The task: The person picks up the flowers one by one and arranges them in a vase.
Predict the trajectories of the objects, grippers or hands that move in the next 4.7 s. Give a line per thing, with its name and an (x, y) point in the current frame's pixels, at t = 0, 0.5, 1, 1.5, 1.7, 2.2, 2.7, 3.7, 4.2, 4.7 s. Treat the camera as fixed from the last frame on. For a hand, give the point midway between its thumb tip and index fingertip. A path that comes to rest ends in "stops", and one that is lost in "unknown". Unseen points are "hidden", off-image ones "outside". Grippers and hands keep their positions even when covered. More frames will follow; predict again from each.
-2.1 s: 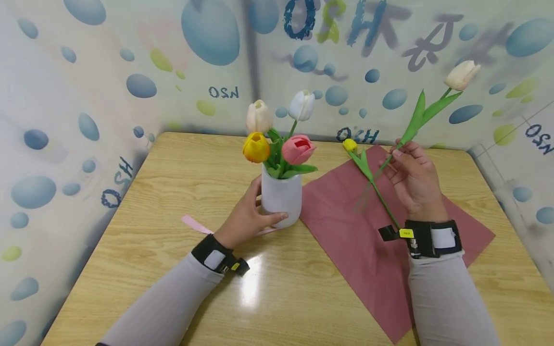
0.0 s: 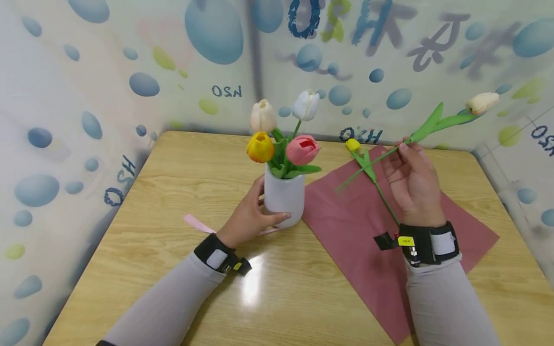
cream-white tulip: (421, 134) (413, 114) (398, 104) (379, 103) (365, 105) (338, 112) (327, 117) (317, 132) (325, 152) (324, 153)
right hand: (399, 142) (387, 123) (363, 117) (341, 122) (329, 127) (306, 141) (299, 145) (293, 158) (288, 160) (293, 163)

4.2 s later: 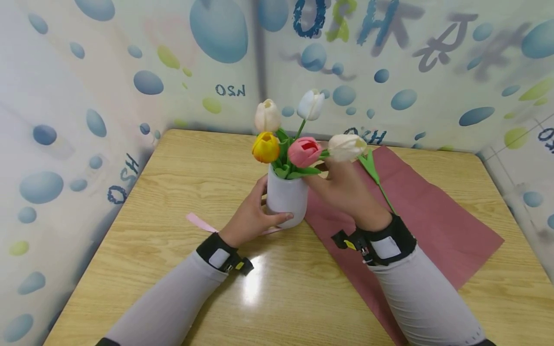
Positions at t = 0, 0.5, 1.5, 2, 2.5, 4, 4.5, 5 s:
lemon-yellow tulip: (377, 182) (377, 182) (377, 182) (377, 182) (377, 182) (381, 184) (392, 154) (403, 144)
right hand: (292, 160) (297, 163) (375, 148) (380, 158) (376, 180) (375, 188) (385, 164) (386, 157)

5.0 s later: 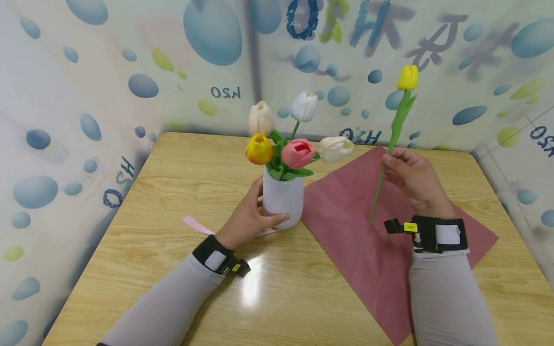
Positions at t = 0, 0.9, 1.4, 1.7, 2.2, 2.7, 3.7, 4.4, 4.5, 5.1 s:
lemon-yellow tulip: (392, 143) (407, 141) (406, 138) (399, 137) (392, 123) (377, 112) (339, 104) (319, 118) (318, 120) (324, 128)
right hand: (380, 156) (395, 147) (395, 144) (389, 141) (380, 125) (359, 118) (307, 137) (300, 150) (299, 152) (303, 151)

